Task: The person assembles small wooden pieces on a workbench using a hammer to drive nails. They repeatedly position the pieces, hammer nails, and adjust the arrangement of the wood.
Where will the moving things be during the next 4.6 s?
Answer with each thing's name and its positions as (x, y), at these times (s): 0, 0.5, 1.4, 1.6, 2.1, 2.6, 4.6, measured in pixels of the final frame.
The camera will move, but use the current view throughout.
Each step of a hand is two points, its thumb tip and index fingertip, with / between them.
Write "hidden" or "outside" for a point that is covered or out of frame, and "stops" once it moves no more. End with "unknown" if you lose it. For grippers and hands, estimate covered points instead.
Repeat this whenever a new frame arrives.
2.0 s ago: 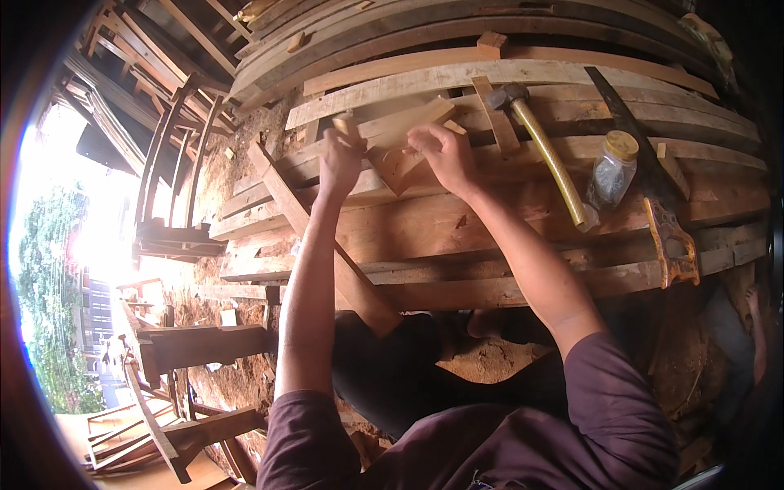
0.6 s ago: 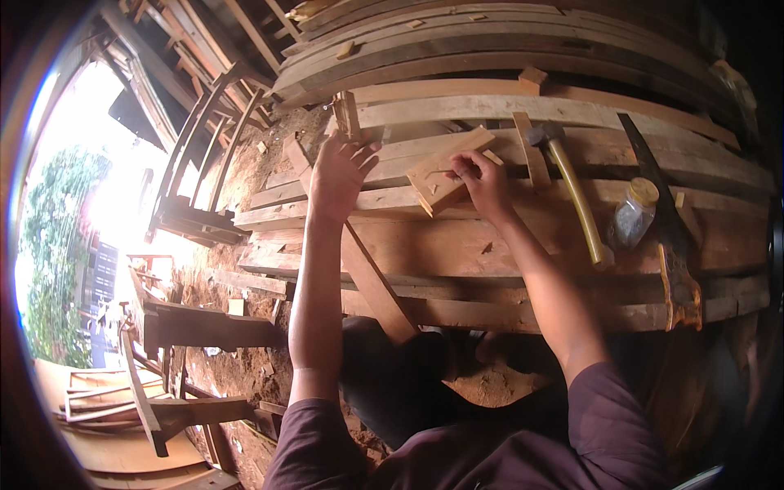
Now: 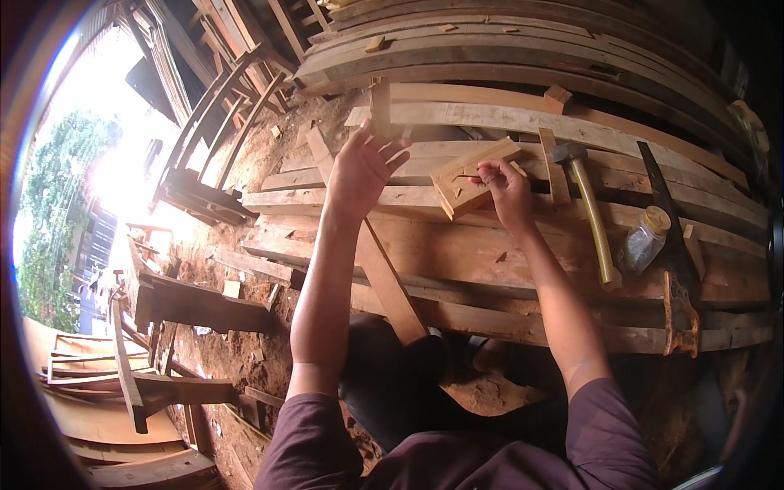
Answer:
small wooden block: (381, 108) (407, 159) stops
nailed wooden assembly: (472, 175) (472, 175) (470, 179) (475, 176) (477, 174) (474, 174) (466, 198)
long bent nail: (467, 176) (466, 176) (474, 170) (499, 168) (516, 169) (519, 173) (527, 185)
left hand: (364, 123)/(382, 119) (400, 162)/(391, 158) (462, 189)/(456, 159) (470, 203)/(451, 158) (469, 199)/(441, 166) (465, 205)/(437, 165) (438, 194)/(448, 192)
right hand: (481, 168)/(478, 169) (479, 168)/(477, 168) (484, 164)/(486, 160) (509, 156)/(511, 151) (530, 162)/(532, 158) (531, 168)/(533, 163) (543, 187)/(545, 187)

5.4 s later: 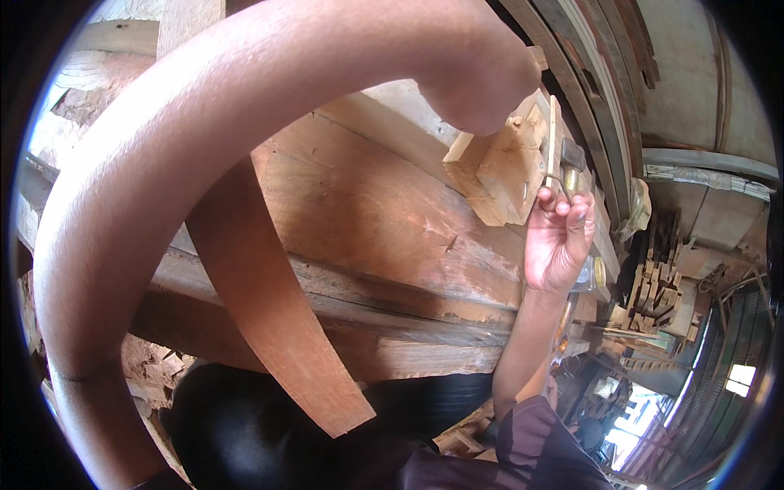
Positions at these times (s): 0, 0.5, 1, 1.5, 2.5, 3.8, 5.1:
nailed wooden assembly: (500, 169) (515, 148) (507, 129) (493, 112) (533, 126) (484, 132) (492, 139)
long bent nail: (557, 183) (545, 185) (564, 151) (566, 146) (616, 158) hidden (525, 135)
left hand: (465, 111)/(460, 111) (517, 173)/(458, 121) (470, 169)/(459, 103) (453, 158)/(452, 80) (468, 117)/(556, 91) (456, 153)/(483, 93) (530, 127)/(536, 114)
right hand: (582, 212)/(578, 204) (569, 192)/(572, 186) (568, 169)/(567, 162) (571, 163)/(564, 157) (609, 184)/(606, 177) (577, 161)/(567, 155) (534, 147)/(535, 135)

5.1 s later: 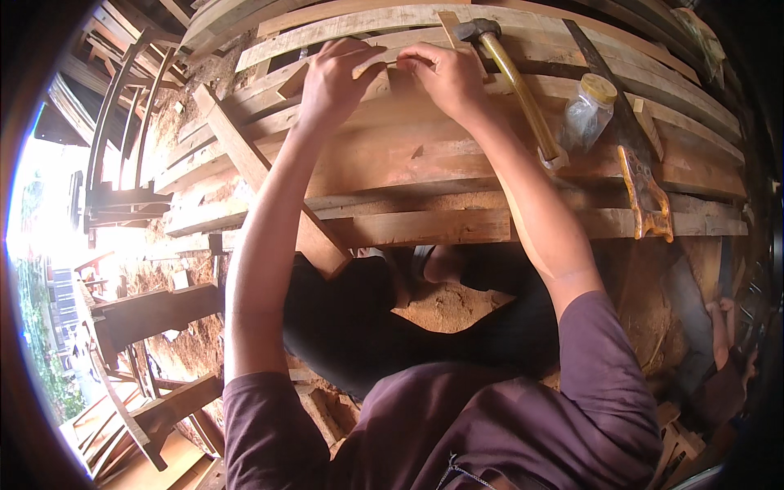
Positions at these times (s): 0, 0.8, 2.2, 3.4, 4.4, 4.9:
hammer with gold handle: (517, 88) (517, 88) (512, 74) stops
long bent nail: (392, 65) (376, 49) (358, 45) (396, 42) hidden hidden
left hand: (378, 63)/(379, 53) (369, 58)/(369, 54) (362, 52)/(360, 51) (375, 40)/(379, 42) (400, 41)/(377, 46) (392, 50)/(386, 51)
right hand: (404, 63)/(403, 57) (461, 25)/(461, 12) (512, 98)/(525, 70) (507, 105)/(519, 74) (509, 110)/(519, 77) (513, 111)/(521, 79)

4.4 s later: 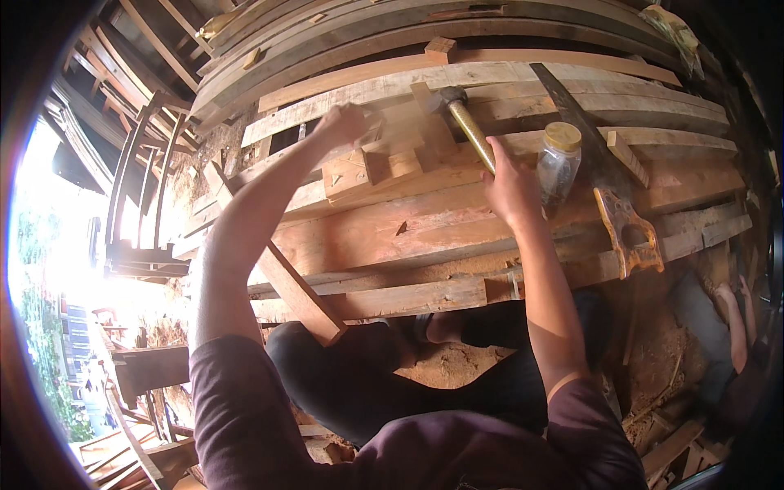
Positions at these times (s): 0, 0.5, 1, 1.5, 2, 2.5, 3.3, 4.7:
hammer with gold handle: (478, 138) (479, 138) (475, 135) (429, 135) (420, 116) (407, 115) (408, 116) (400, 131)
left hand: (380, 118)/(362, 124) (375, 127)/(370, 128) (376, 126)/(376, 127) (368, 125)/(367, 126) (375, 123)/(373, 122) (375, 126)/(378, 125) (380, 127)/(381, 124) (372, 124)/(374, 120)
right hand: (485, 173)/(491, 138) (490, 173)/(495, 139) (486, 163)/(491, 124) (445, 157)/(441, 121) (440, 138)/(435, 102) (439, 137)/(433, 102) (436, 130)/(433, 97) (422, 139)/(420, 108)

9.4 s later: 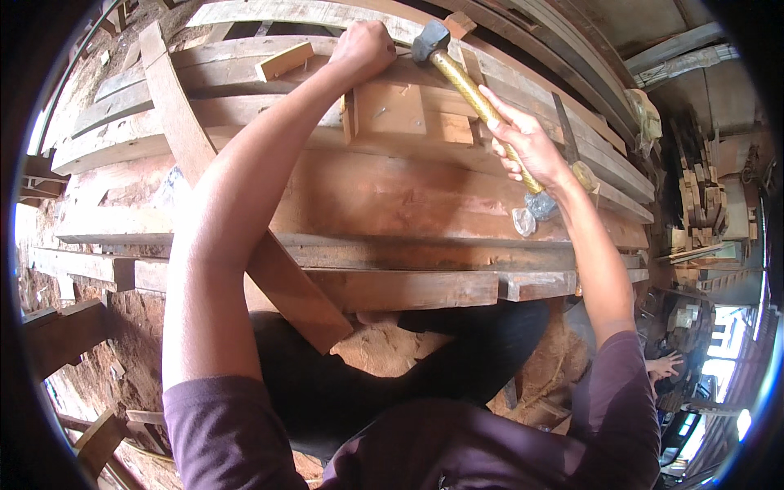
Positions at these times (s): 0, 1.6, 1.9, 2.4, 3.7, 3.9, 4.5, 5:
hammer with gold handle: (478, 103) (498, 97) (476, 104) (483, 98) (479, 100) (489, 98) (522, 125) (522, 135)
long bent nail: (403, 54) (408, 62) (403, 67) (406, 58) (404, 58) (408, 57) (405, 57) (402, 23)
left hand: (388, 49)/(384, 52) (385, 59)/(391, 63) (390, 61)/(389, 61) (386, 51)/(388, 51) (389, 50)/(390, 53) (388, 51)/(388, 52) (392, 53)/(386, 53) (379, 25)/(376, 29)
right hand: (495, 123)/(488, 87) (500, 118)/(498, 85) (486, 123)/(480, 90) (498, 122)/(490, 88) (491, 121)/(485, 90) (502, 121)/(496, 90) (519, 155)/(529, 123) (543, 213)/(556, 188)

